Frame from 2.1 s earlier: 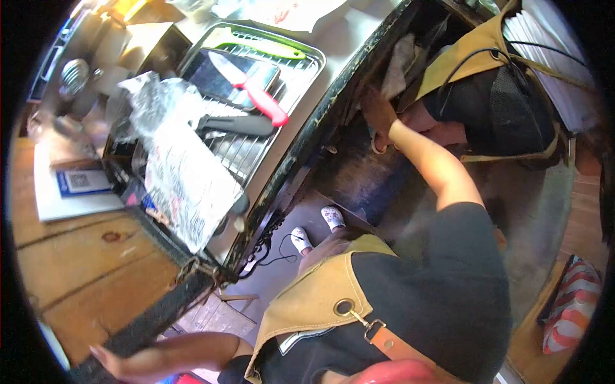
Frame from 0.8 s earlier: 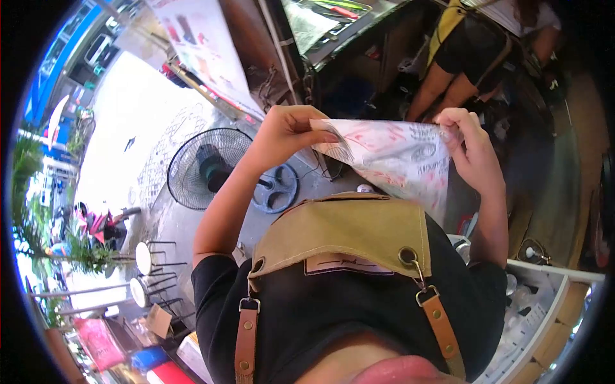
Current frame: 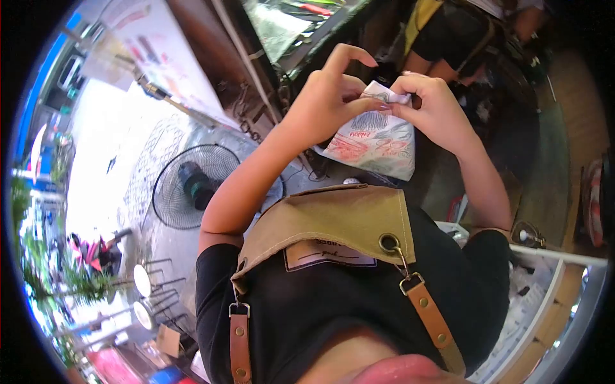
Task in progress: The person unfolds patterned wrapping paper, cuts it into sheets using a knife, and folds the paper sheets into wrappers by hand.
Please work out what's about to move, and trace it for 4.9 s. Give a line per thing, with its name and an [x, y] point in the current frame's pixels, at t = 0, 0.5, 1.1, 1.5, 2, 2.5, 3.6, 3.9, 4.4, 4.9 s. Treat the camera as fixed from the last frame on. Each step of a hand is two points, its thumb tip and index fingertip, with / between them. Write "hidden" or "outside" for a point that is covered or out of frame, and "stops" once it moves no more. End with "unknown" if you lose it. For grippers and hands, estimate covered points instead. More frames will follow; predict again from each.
patterned burger wrapping paper: [375, 139] [431, 119] [428, 109] [417, 102] [391, 108] [364, 14] outside outside [374, 20] [395, 12]
left hand: [374, 104]/[366, 66] [369, 121]/[370, 118] [348, 115]/[352, 110] [325, 100]/[329, 94] [277, 138]/[281, 123] [301, 63]/[300, 42] [377, 14]/[387, 1] outside [343, 26]/[338, 21] [356, 24]/[359, 13]
right hand: [391, 110]/[392, 98] [486, 108]/[486, 106] [492, 107]/[492, 104] [501, 117]/[500, 107] [473, 84]/[471, 74] outside outside [426, 18]/[398, 20] [430, 43]/[419, 39] [437, 16]/[427, 17]

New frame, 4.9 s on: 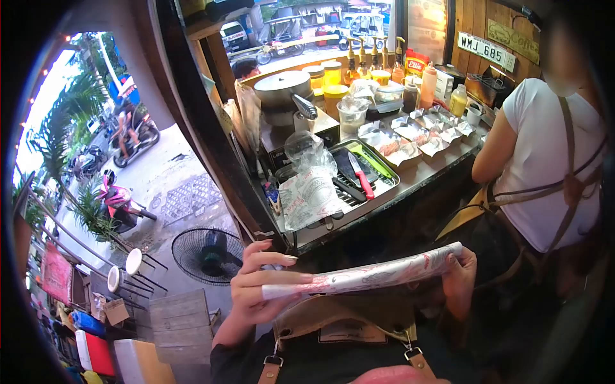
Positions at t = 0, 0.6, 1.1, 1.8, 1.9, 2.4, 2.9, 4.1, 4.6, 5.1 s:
patterned burger wrapping paper: [365, 276] [364, 263] [394, 226] [395, 234] [391, 231] [390, 226] [393, 229] [387, 222] [377, 223] [379, 223]
left hand: [301, 290]/[303, 286] [363, 243]/[364, 234] [350, 201]/[352, 196] [378, 190]/[382, 184] [371, 185]/[378, 180] [373, 182]/[377, 173] [369, 193]/[373, 183] [372, 193]/[373, 185] [370, 186]/[373, 180] [359, 190]/[367, 176]
right hand: [450, 257]/[442, 252] [384, 244]/[381, 230] [429, 204]/[430, 196] [404, 194]/[405, 188] [405, 190]/[405, 184] [403, 188]/[405, 187] [403, 192]/[406, 188] [396, 189]/[400, 182] [392, 187]/[389, 180] [387, 183]/[391, 181]

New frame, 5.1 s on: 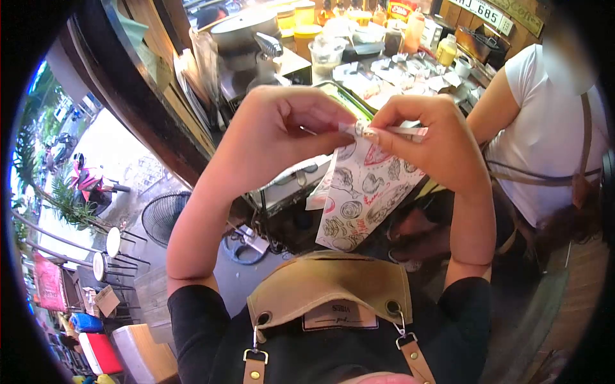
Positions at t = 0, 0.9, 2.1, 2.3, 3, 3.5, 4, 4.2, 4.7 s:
patterned burger wrapping paper: [365, 187] [260, 302] [286, 316] [333, 304] [365, 264] [436, 250] [437, 249] [434, 247] [420, 258]
left hand: [336, 141]/[348, 122] [234, 249]/[247, 234] [246, 287]/[245, 281] [296, 275]/[307, 268] [330, 254]/[336, 240] [359, 271]/[356, 256] [370, 267]/[374, 251] [365, 255]/[365, 237] [367, 245]/[367, 235]
right hand: [376, 132]/[381, 129] [265, 266]/[274, 252] [378, 302]/[376, 297] [445, 268]/[442, 261] [421, 267]/[421, 242] [512, 229]/[513, 210] [515, 226]/[518, 211] [509, 230]/[515, 205] [488, 245]/[486, 229]

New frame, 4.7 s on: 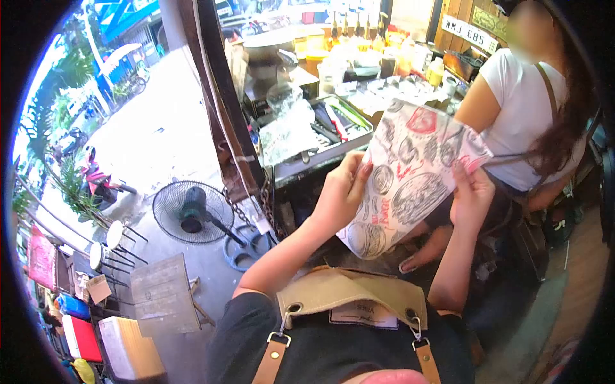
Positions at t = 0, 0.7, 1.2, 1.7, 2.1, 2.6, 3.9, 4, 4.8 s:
patterned burger wrapping paper: [408, 178] [389, 174] [401, 149] [357, 131] [380, 142] [393, 140] [409, 143] [406, 146] [332, 141]
left hand: [369, 165]/[369, 162] [340, 166]/[339, 161] [352, 156]/[356, 157] [320, 133]/[321, 141] [318, 158]/[311, 136] [325, 155]/[326, 138] [343, 142]/[349, 133] [347, 144]/[350, 139] [307, 142]/[306, 146]
right hand: [458, 164]/[455, 156] [427, 169]/[425, 167] [451, 151]/[451, 143] [402, 155]/[400, 154] [415, 164]/[412, 161] [438, 170]/[437, 173] [430, 180]/[425, 191] [423, 178]/[419, 190] [357, 141]/[352, 148]

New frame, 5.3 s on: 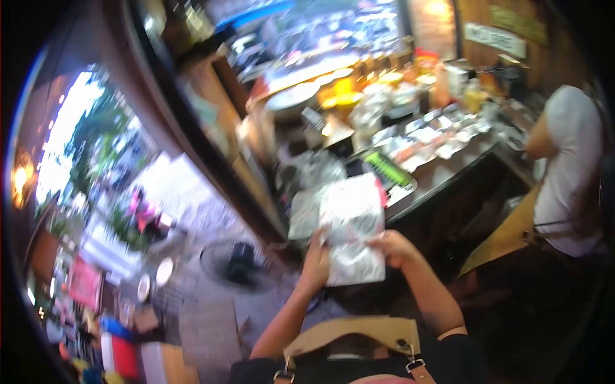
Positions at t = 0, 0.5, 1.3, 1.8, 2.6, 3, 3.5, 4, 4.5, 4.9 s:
patterned burger wrapping paper: [353, 228] [357, 229] [364, 243] [363, 250] [402, 300] [409, 319] [355, 347] [246, 366] [179, 331] [155, 325]
left hand: [323, 247]/[326, 226] [337, 246]/[335, 227] [348, 263]/[342, 238] [359, 276]/[349, 243] [399, 254]/[397, 251] [385, 283]/[384, 277] [254, 329]/[253, 326] [227, 354]/[231, 343] [166, 336]/[165, 330] [140, 331]/[145, 328]
right hand: [367, 238]/[365, 242] [402, 263]/[410, 220] [391, 237]/[382, 243] [385, 231]/[383, 236] [455, 296]/[456, 288] [502, 312]/[502, 310] [376, 315]/[380, 295] [303, 321]/[321, 309] [194, 340]/[192, 333] [168, 327]/[166, 323]

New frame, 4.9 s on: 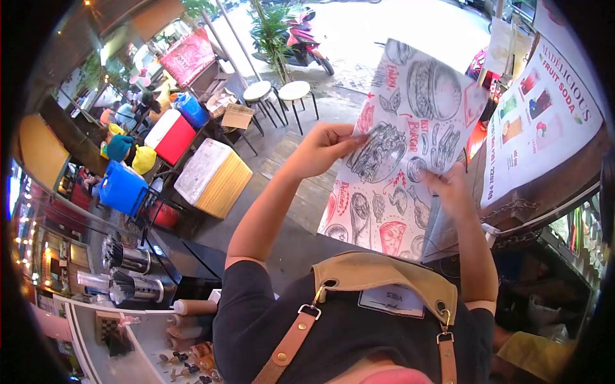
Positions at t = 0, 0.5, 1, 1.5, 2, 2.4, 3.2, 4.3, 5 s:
patterned burger wrapping paper: [404, 154] [404, 166] [424, 184] [425, 203] [457, 215] [455, 238] [463, 248] [541, 300] [549, 276]
left hand: [362, 139]/[369, 141] [361, 106]/[369, 102] [408, 143]/[417, 138] [429, 169]/[434, 140] [435, 201]/[440, 193] [442, 197]/[447, 190] [463, 233]/[473, 223] [537, 280]/[541, 279] [543, 274]/[556, 261]
right hand: [423, 172]/[418, 164] [460, 153]/[438, 144] [469, 160]/[453, 149] [490, 201]/[488, 159] [485, 182]/[484, 179] [502, 222]/[500, 218] [498, 240]/[494, 240] [544, 315]/[552, 302] [570, 229]/[573, 229]

